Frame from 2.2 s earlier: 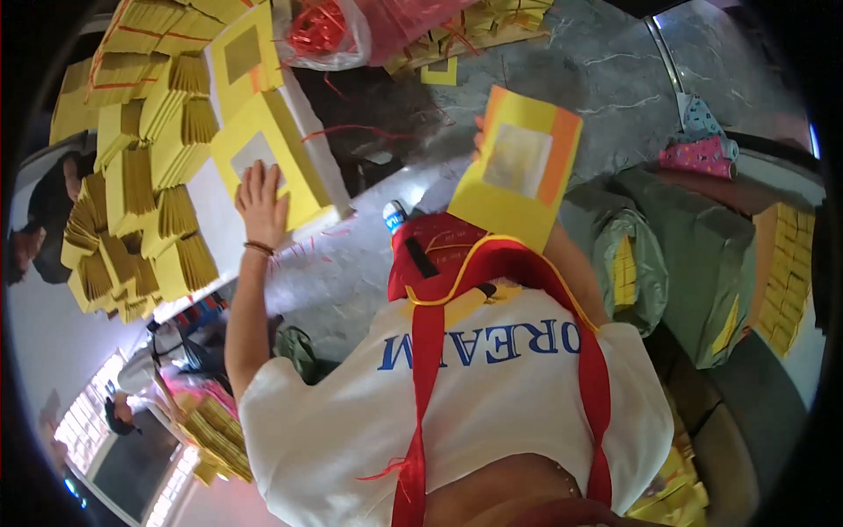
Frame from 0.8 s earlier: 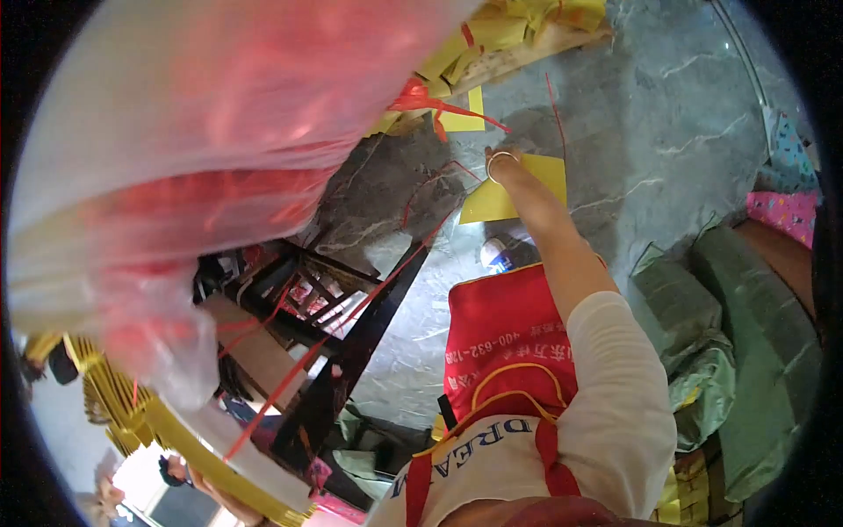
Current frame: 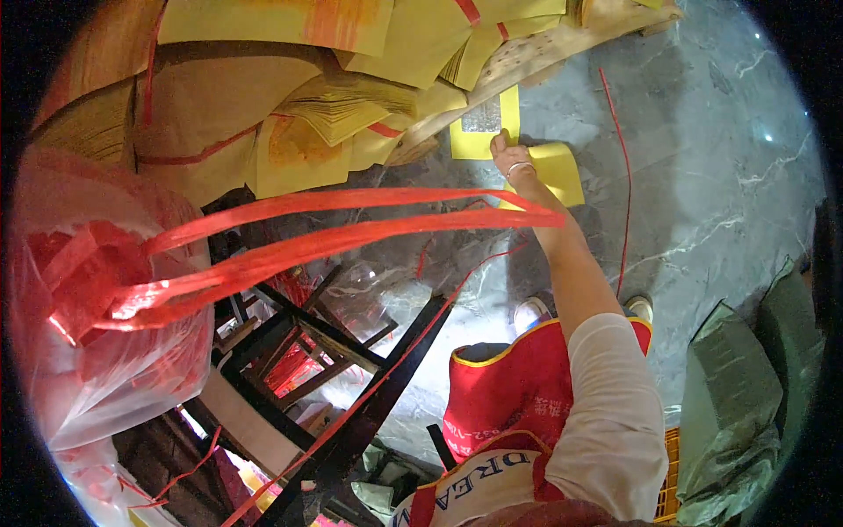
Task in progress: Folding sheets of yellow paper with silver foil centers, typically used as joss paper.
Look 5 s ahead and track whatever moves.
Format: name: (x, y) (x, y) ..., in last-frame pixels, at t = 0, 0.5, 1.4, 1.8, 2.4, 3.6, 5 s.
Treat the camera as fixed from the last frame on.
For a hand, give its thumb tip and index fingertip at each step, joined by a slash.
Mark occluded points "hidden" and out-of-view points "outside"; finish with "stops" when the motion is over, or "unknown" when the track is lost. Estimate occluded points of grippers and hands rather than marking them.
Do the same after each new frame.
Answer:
yellow foil sheet with orange stripe: (551, 177) (513, 264) hidden outside hidden outside (181, 517)
yellow sheet with silver foil center: (482, 120) (502, 201) (106, 507) (171, 491) (182, 474) (180, 492) (197, 503)
left hand: (171, 443)/(162, 424) (175, 526)/(166, 508) (164, 519)/(159, 501) (187, 513)/(166, 478) (197, 504)/(177, 491) outside (197, 518)/(192, 511)
right hand: (501, 154)/(497, 138) (499, 233)/(506, 218) unknown

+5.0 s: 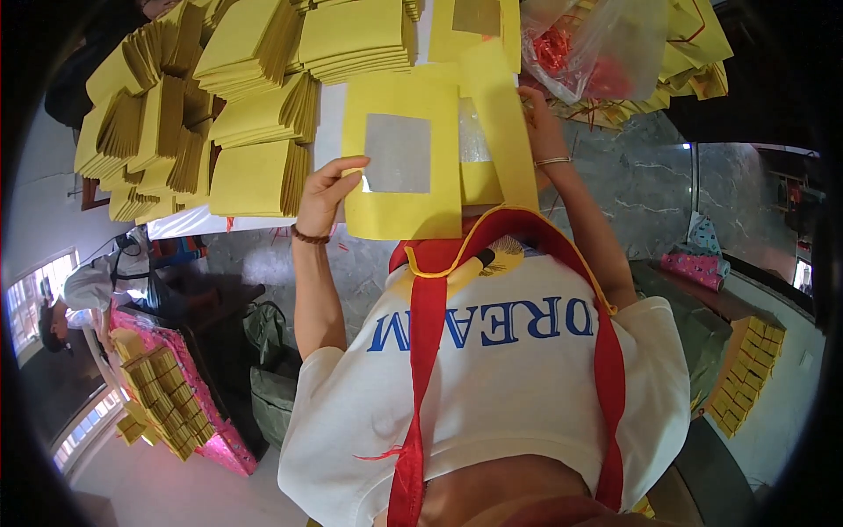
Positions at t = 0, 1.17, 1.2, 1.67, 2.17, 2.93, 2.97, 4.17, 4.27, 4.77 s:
yellow foil sheet with orange stripe: (501, 125) (472, 131) (472, 131) hidden hidden hidden hidden hidden hidden hidden
thick stack of unfolded joss paper: (472, 148) (471, 137) (471, 137) (469, 138) (471, 136) (485, 125) (486, 121) (469, 135) stops
left hand: (363, 177)/(373, 163) (430, 142)/(414, 120) (431, 144)/(415, 122) (430, 149)/(414, 123) (443, 152)/(416, 131) (384, 140)/(397, 126) (372, 143)/(398, 127) (427, 182)/(372, 123) (433, 184)/(366, 119) (439, 191)/(351, 117)
right hand: (514, 113)/(522, 89) (505, 130)/(509, 110) (505, 130)/(509, 110) (506, 130)/(516, 105) (496, 147)/(513, 122) (521, 137)/(508, 127) (525, 136)/(510, 127) (579, 94)/(530, 78) (579, 94)/(526, 83) (585, 89)/(528, 76)

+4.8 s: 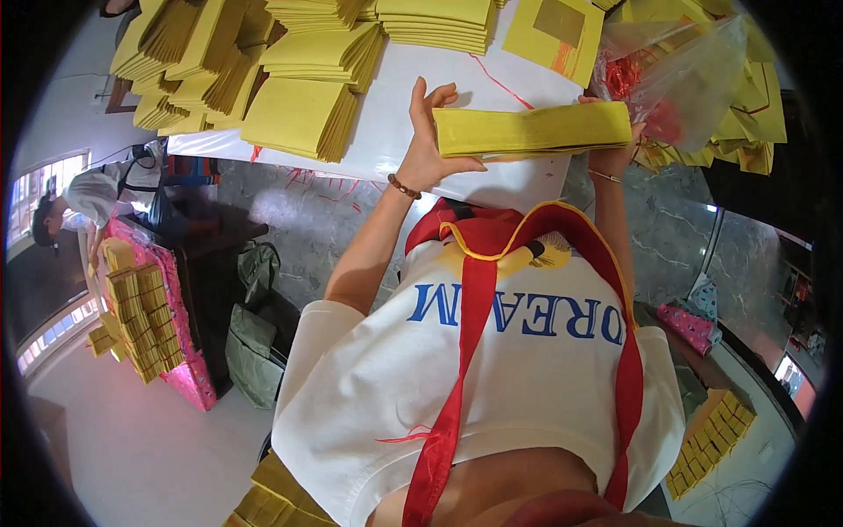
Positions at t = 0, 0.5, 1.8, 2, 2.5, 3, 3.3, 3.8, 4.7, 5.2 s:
thick stack of unfolded joss paper: (532, 130) (536, 131) (565, 133) (544, 140) (528, 126) (539, 123) (541, 124) (550, 149) stops
left hand: (485, 176)/(419, 78) (484, 169)/(418, 88) (429, 120)/(464, 122) (471, 124)/(477, 123) (486, 145)/(465, 99) (498, 138)/(472, 97) (497, 115)/(474, 84) (481, 116)/(474, 90) (497, 164)/(494, 160) (493, 157)/(491, 161)
right hand: (645, 125)/(595, 95) (647, 122)/(598, 95) (587, 136)/(589, 114) (569, 137)/(566, 116) (551, 132)/(569, 108) (563, 130)/(579, 108) (557, 128)/(577, 103) (586, 155)/(592, 135) (578, 162)/(558, 163) (587, 162)/(565, 150)

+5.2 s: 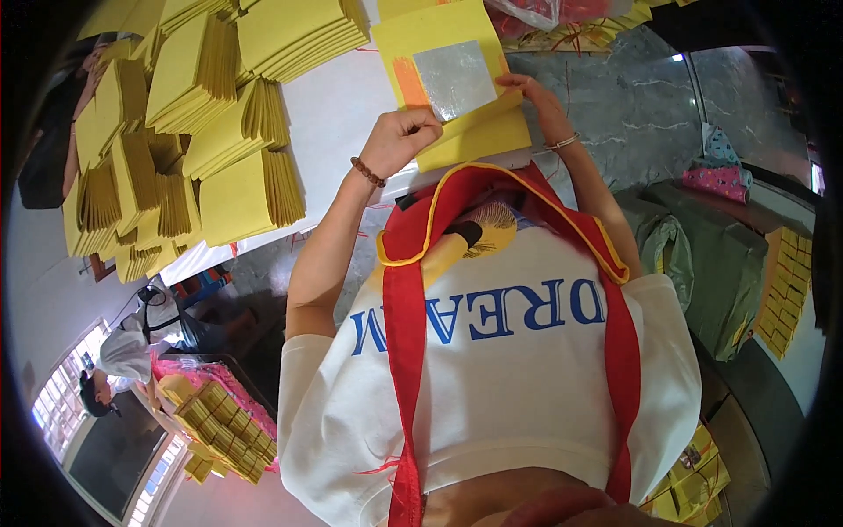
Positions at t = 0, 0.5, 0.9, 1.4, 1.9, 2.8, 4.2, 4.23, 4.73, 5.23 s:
left hand: (433, 129)/(435, 134) (432, 127)/(435, 131) (435, 126)/(438, 130) (432, 126)/(434, 130) (432, 125)/(438, 129) (445, 152)/(442, 147) (453, 148)/(475, 123) (453, 146)/(473, 123) (448, 145)/(458, 124) (405, 133)/(409, 87)
right hand: (527, 80)/(500, 80) (511, 116)/(499, 93) (505, 122)/(494, 93) (507, 118)/(494, 93) (509, 116)/(498, 84) (510, 115)/(495, 89) (539, 114)/(526, 98) (539, 114)/(528, 95) (493, 100)/(489, 72) (499, 92)/(495, 83)

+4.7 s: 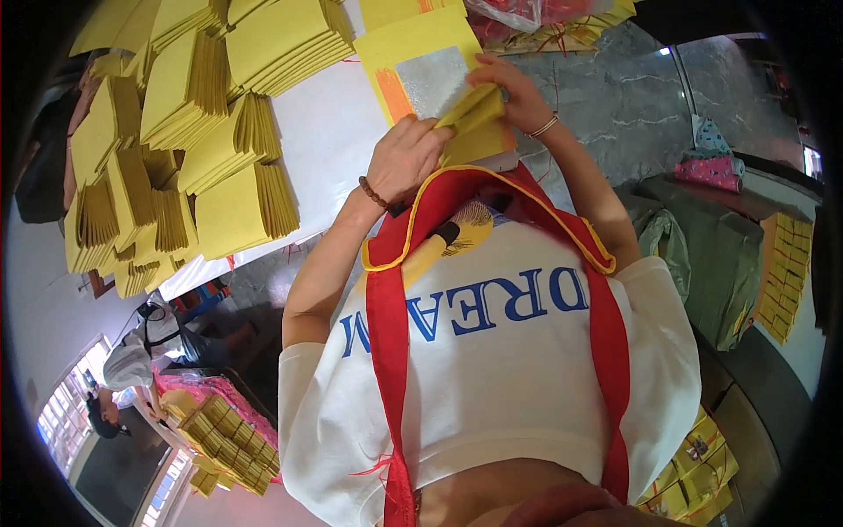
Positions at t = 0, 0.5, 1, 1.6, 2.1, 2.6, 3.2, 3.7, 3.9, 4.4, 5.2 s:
small batch of yellow joss sheets: (433, 84) (436, 86) (443, 114) (433, 95) (433, 89) (431, 90) (434, 89) (430, 87) (437, 91) (421, 64) (282, 34)
left hand: (435, 151)/(445, 131) (393, 142)/(395, 97) (398, 157)/(415, 136) (401, 122)/(404, 117) (399, 112)/(387, 124) (397, 108)/(376, 103) (461, 125)/(443, 78) (458, 136)/(451, 87) (463, 135)/(456, 86) (433, 109)/(438, 74) (280, 56)/(291, 26)
right hand: (478, 105)/(473, 78) (484, 97)/(480, 88) (497, 137)/(494, 125) (483, 106)/(494, 70) (482, 96)/(490, 76) (478, 95)/(485, 79) (469, 118)/(476, 88) (466, 130)/(464, 95) (467, 105)/(464, 70) (497, 53)/(485, 38) (503, 80)/(494, 67)

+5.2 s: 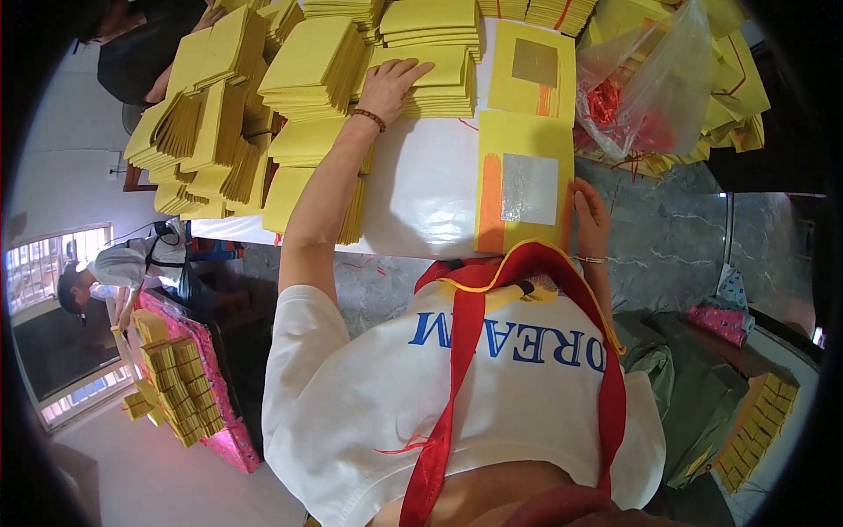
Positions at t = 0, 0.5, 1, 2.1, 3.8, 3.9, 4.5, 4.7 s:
left hand: (407, 85)/(429, 63) (430, 98)/(425, 67) (427, 92)/(439, 71) (412, 98)/(441, 93) (446, 113)/(450, 109) (447, 111)/(450, 109) (441, 110)/(463, 94) (452, 116)/(464, 77)
right hand: (578, 194)/(575, 180) (572, 196)/(570, 182) (565, 197)/(565, 183) (562, 199)/(562, 184) (566, 194)/(566, 185) (565, 195)/(566, 186) (582, 182)/(582, 169) (560, 194)/(551, 163)

